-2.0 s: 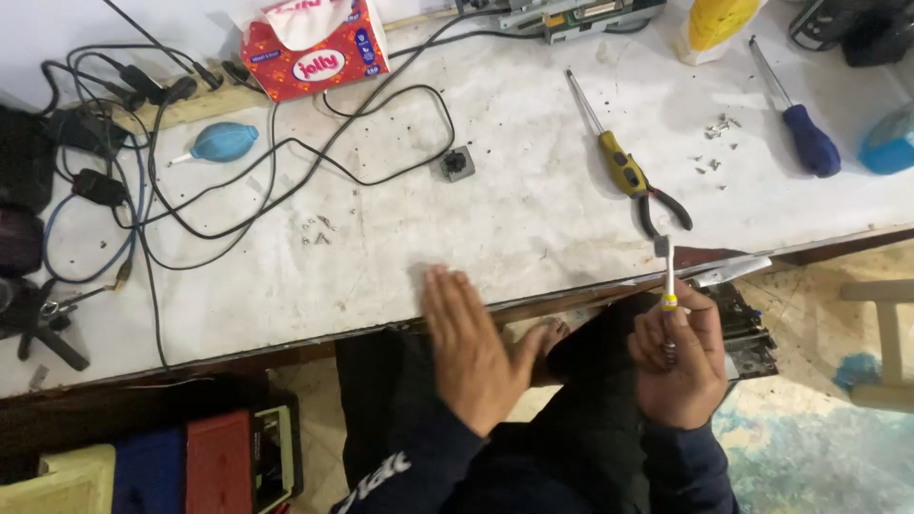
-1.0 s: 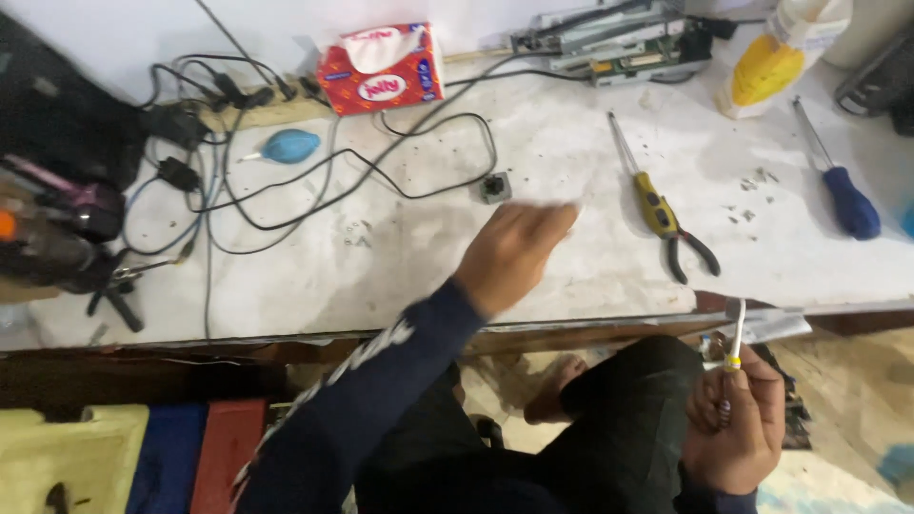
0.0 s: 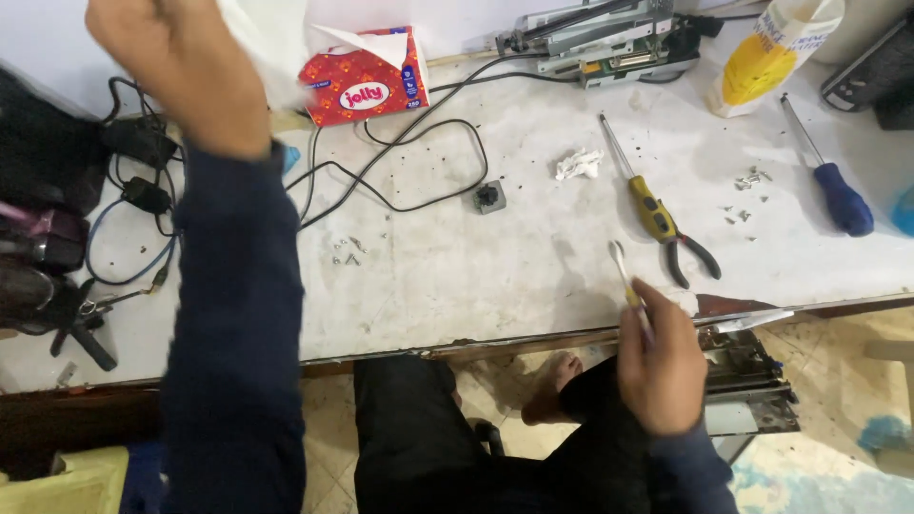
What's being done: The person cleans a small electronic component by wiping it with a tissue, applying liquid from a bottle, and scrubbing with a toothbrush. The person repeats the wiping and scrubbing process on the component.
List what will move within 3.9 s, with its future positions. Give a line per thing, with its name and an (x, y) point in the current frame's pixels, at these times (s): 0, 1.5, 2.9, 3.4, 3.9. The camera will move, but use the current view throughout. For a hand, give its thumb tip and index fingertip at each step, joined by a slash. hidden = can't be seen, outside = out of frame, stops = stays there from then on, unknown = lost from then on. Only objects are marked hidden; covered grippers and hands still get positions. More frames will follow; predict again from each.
small black and silver electronic component: (490, 197) (490, 197) (506, 238) stops
white, yellow and purple toothbrush: (631, 294) (625, 216) stops
white tissue: (269, 43) (573, 290) (549, 242) (554, 260) (555, 251)
left hand: outside/(159, 29) (502, 226)/(475, 155) (500, 233)/(507, 222) (511, 240)/(518, 231) (493, 243)/(507, 215)
right hand: (630, 315)/(639, 285) (574, 295)/(576, 285) (540, 233)/(555, 230) (535, 256)/(551, 244) (541, 248)/(552, 237)

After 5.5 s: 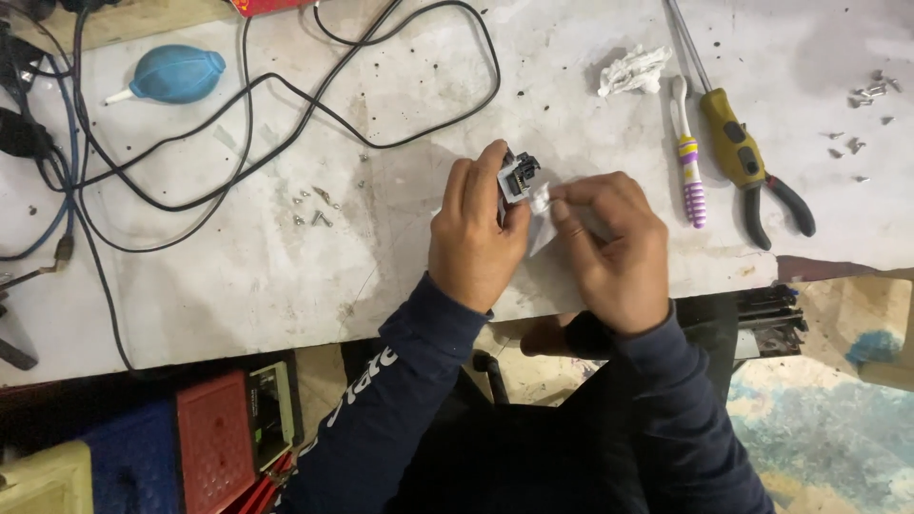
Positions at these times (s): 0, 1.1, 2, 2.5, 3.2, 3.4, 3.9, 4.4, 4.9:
small black and silver electronic component: (517, 177) (538, 172) (556, 136) (568, 138) (572, 143) (571, 142) (570, 142) (571, 141) (560, 142)
clear bottle with yellow label: hidden outside (860, 135) (846, 138) (872, 151) (868, 148) (861, 144) (860, 138) outside
white tissue: (543, 214) (570, 206) stops
left hand: (505, 190)/(503, 142) (518, 192)/(524, 133) (537, 173)/(583, 106) (550, 180)/(597, 104) (553, 189)/(597, 115) (553, 189)/(597, 115) (550, 188)/(597, 114) (551, 188)/(595, 114) (538, 173)/(585, 121)
right hand: (551, 203)/(552, 197) outside (816, 141)/(823, 83) (832, 135)/(798, 83) (870, 117)/(781, 98) (854, 115)/(781, 93) (865, 118)/(770, 95) (854, 107)/(777, 85) (832, 112)/outside

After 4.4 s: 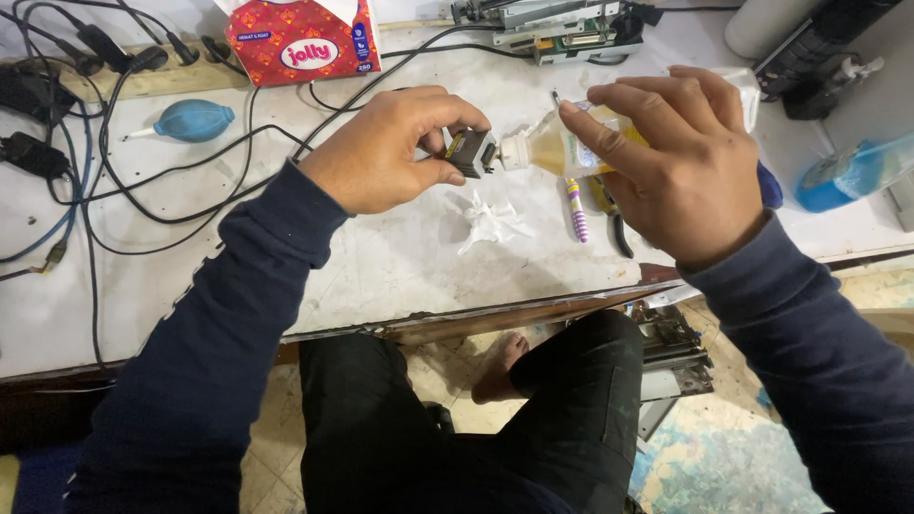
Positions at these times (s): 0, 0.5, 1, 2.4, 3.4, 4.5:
small black and silver electronic component: (473, 151) (468, 154) (462, 153) (448, 182) stops
white, yellow and purple toothbrush: (573, 188) (573, 188) (573, 188) (507, 209) (492, 200) (496, 204)
clear bottle with yellow label: (611, 140) (657, 116) (729, 76) (710, 84) stops
left hand: (463, 183)/(485, 134) (457, 177)/(481, 140) (445, 163)/(475, 146) (442, 196)/(458, 164) stops
right hand: (614, 129)/(564, 110) (627, 146)/(668, 76) (719, 75)/(780, 52) (519, 217)/(504, 203) (510, 209)/(492, 197) (511, 205)/(494, 196)

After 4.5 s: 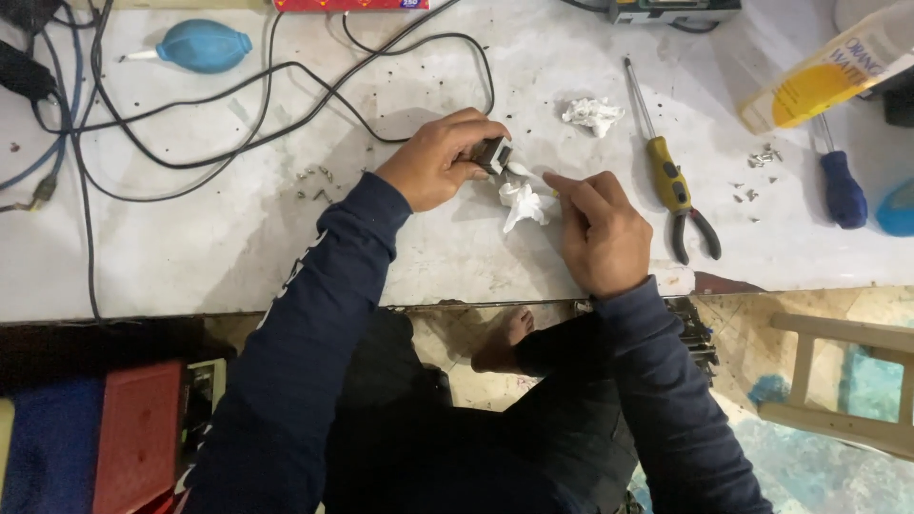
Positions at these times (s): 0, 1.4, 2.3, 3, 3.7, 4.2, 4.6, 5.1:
white, yellow and purple toothbrush: (550, 188) (546, 179) (550, 184) (566, 187) (607, 197) (604, 229) (602, 250) (575, 271)
left hand: (485, 166)/(508, 132) (484, 163)/(509, 134) (479, 162)/(511, 139) (470, 158)/(517, 143) (482, 166)/(511, 133) (472, 167)/(505, 113) (495, 220)/(522, 212) (527, 237)/(532, 225)
right hand: (567, 192)/(548, 179) (565, 195)/(548, 175) (574, 200)/(554, 178) (589, 207)/(573, 185) (622, 203)/(601, 189) (625, 233)/(603, 221) (619, 252)/(596, 239) (581, 280)/(572, 275)

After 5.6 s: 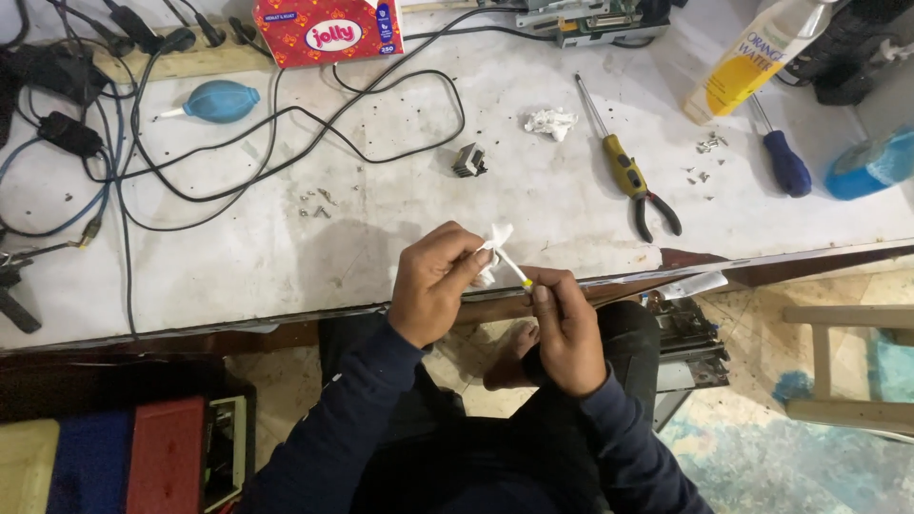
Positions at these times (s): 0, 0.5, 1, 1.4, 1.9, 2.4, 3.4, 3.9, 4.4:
white, yellow and purple toothbrush: (527, 283) (552, 279) (525, 287) (551, 268) (609, 201) stops
white tissue: (491, 251) (485, 246) (492, 257) (440, 240) (465, 232) (531, 235) (503, 163) stops
left hand: (487, 248)/(488, 260) (460, 253)/(482, 237) (478, 255)/(483, 259) (419, 238)/(432, 235) (438, 232)/(444, 232) (473, 226)/(460, 175) (467, 173)/(489, 144) (461, 174)/(485, 144) (464, 181)/(476, 146)
right hand: (544, 286)/(527, 272) (572, 288)/(554, 262) (533, 304)/(520, 277) (554, 278)/(555, 270) (520, 244)/(535, 195) (529, 245)/(526, 216) (488, 171)/(513, 147) (497, 165)/(512, 144) (496, 175)/(501, 158)

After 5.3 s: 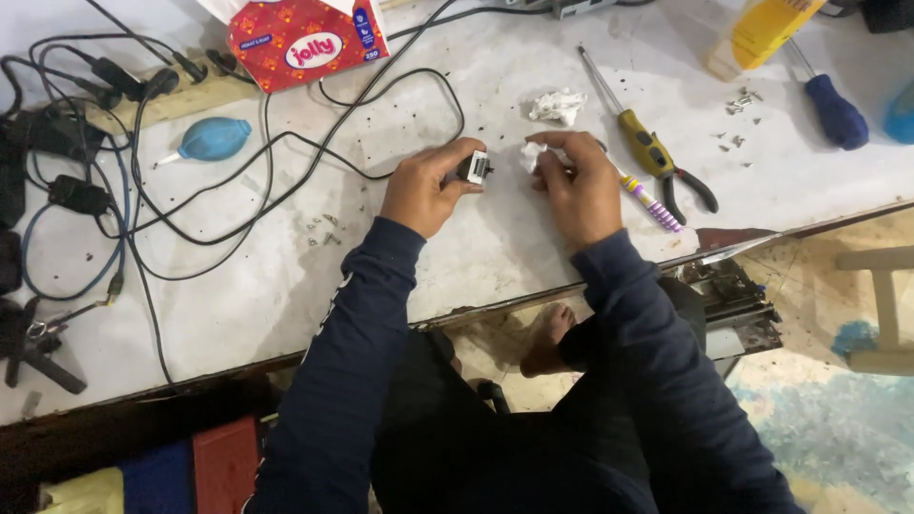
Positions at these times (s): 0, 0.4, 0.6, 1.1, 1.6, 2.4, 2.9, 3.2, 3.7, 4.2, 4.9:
white tissue: (538, 157) (505, 182) (504, 181) (502, 165) (503, 163) (533, 182) (504, 183) (498, 187) (499, 190) (497, 191) (520, 177)
right hand: (546, 154)/(534, 138) (510, 187)/(519, 171) (507, 182)/(516, 173) (494, 170)/(509, 164) (494, 170)/(507, 165) (528, 168)/(544, 179) (510, 171)/(514, 162) (499, 168)/(503, 161) (497, 168)/(505, 162) (493, 166)/(507, 164) (524, 163)/(528, 158)

